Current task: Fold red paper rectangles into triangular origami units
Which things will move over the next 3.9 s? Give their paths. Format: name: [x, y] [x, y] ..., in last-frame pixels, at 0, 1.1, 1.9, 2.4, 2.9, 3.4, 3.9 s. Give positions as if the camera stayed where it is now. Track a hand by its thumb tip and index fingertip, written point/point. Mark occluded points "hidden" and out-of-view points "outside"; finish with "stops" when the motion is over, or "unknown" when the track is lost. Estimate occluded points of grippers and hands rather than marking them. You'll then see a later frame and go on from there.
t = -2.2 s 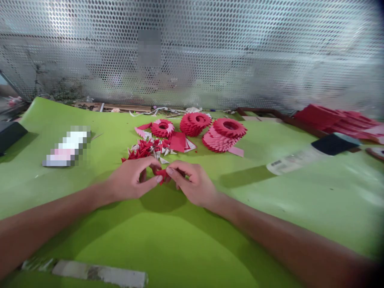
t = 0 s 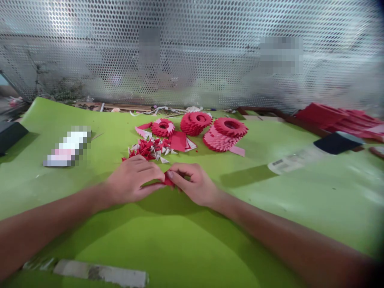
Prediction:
red origami paper: [168, 181] [168, 170] [165, 172] [162, 166] [161, 170] [161, 173] [161, 175]
left hand: [164, 184]/[162, 182] [161, 178]/[164, 171] [160, 173]/[155, 184] [160, 166]/[156, 176] [161, 168]/[158, 175] [160, 169]/[156, 177] [161, 172]/[156, 179]
right hand: [165, 172]/[173, 186] [165, 175]/[167, 182] [163, 176]/[167, 185] [166, 176]/[163, 168] [165, 180]/[163, 178] [164, 178]/[162, 178] [163, 180]/[161, 180]

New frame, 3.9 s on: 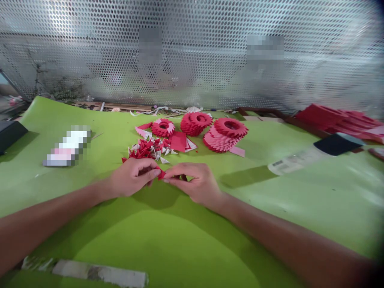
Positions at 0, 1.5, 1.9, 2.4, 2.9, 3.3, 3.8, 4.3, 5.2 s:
red origami paper: [161, 174] [162, 173] [162, 173] [163, 176] [162, 179] [162, 181] [165, 175] [163, 184] [156, 158]
left hand: [161, 172]/[156, 179] [159, 177]/[155, 185] [158, 178]/[154, 185] [157, 180]/[150, 189] [157, 181]/[153, 189] [160, 181]/[150, 191] [162, 181]/[153, 191] [161, 190]/[153, 196] [153, 162]/[151, 171]
right hand: [163, 180]/[161, 180] [164, 177]/[167, 183] [165, 179]/[167, 184] [167, 181]/[171, 188] [163, 184]/[166, 191] [161, 181]/[167, 191] [163, 178]/[171, 189] [162, 184]/[169, 195] [169, 172]/[167, 175]

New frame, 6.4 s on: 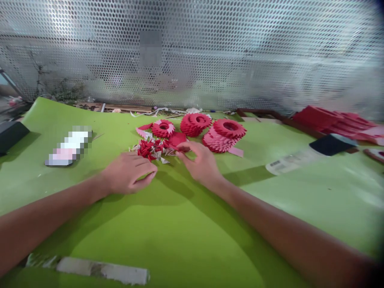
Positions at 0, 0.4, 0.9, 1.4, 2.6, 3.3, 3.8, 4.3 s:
red origami paper: [177, 142] [162, 165] [160, 174] [162, 174] [157, 171] [161, 171] stops
left hand: [151, 172]/[152, 175] [159, 178]/[161, 155] [160, 185]/[163, 168] [159, 182]/[160, 177] [162, 172]/[163, 171] [160, 171]/[164, 169] stops
right hand: [178, 152]/[177, 148] [168, 166]/[171, 161] [165, 171]/[165, 172] [166, 170]/[165, 176] [164, 172]/[163, 173] [165, 168]/[162, 172] [165, 169]/[162, 170] [165, 169]/[162, 168]

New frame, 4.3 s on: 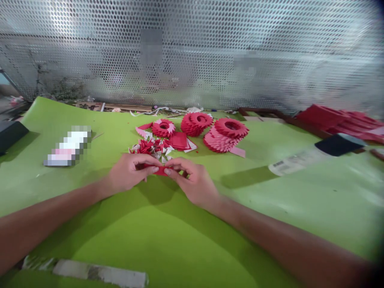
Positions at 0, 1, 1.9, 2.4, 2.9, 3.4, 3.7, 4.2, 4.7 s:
red origami paper: [161, 170] [164, 173] [163, 168] [164, 166] [151, 153] [167, 172] [161, 191] [157, 193] [156, 187]
left hand: [159, 169]/[162, 169] [159, 171]/[163, 172] [156, 170]/[158, 156] [162, 174]/[158, 175] [152, 159]/[148, 165] [154, 156]/[151, 182] [162, 177]/[155, 179] [165, 181]/[157, 184] [160, 179]/[157, 183]
right hand: [165, 170]/[161, 168] [161, 177]/[164, 185] [163, 172]/[167, 182] [164, 171]/[167, 180] [167, 167]/[169, 177] [168, 175]/[163, 174] [164, 190]/[159, 192] [163, 190]/[154, 190] [161, 184]/[158, 187]

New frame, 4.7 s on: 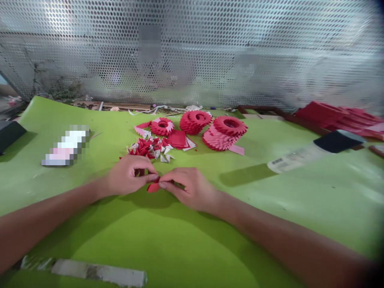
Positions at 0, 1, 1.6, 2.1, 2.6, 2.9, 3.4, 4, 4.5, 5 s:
red origami paper: [154, 186] [158, 180] [160, 180] [159, 172] [162, 170] [161, 173] [160, 171] [161, 180] [160, 175] [161, 175]
left hand: [158, 177]/[156, 182] [158, 176]/[156, 179] [158, 180]/[158, 180] [156, 169]/[157, 170] [158, 169]/[160, 169] [158, 171]/[160, 170] [156, 169]/[159, 170] [157, 179]/[157, 183] [156, 175]/[156, 178] [157, 175]/[157, 177]
right hand: [159, 183]/[157, 186] [160, 179]/[162, 185] [162, 179]/[165, 186] [163, 176]/[160, 176] [165, 168]/[163, 170] [164, 170]/[163, 173] [164, 171]/[164, 174] [160, 177]/[161, 179] [164, 171]/[159, 174] [163, 170]/[161, 174]

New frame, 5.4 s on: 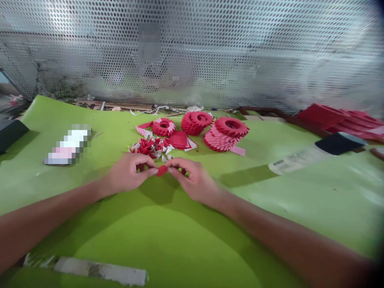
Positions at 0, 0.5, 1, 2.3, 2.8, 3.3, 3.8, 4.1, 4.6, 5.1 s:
red origami paper: [161, 170] [161, 168] [162, 170] [160, 170] [159, 179] [166, 179] [162, 174] [161, 170] [163, 172] [164, 172]
left hand: [158, 170]/[157, 173] [157, 167]/[157, 170] [158, 172]/[157, 173] [161, 172]/[153, 178] [164, 188]/[154, 188] [154, 176]/[154, 174] [153, 174]/[157, 172] [155, 180]/[160, 178] [156, 183]/[160, 179] [159, 186]/[163, 177]
right hand: [168, 167]/[161, 170] [169, 166]/[161, 168] [168, 166]/[166, 171] [165, 178]/[159, 166] [163, 185]/[155, 178] [166, 178]/[163, 178] [166, 176]/[164, 177] [168, 177]/[162, 178] [168, 175]/[163, 176] [166, 168]/[168, 169]

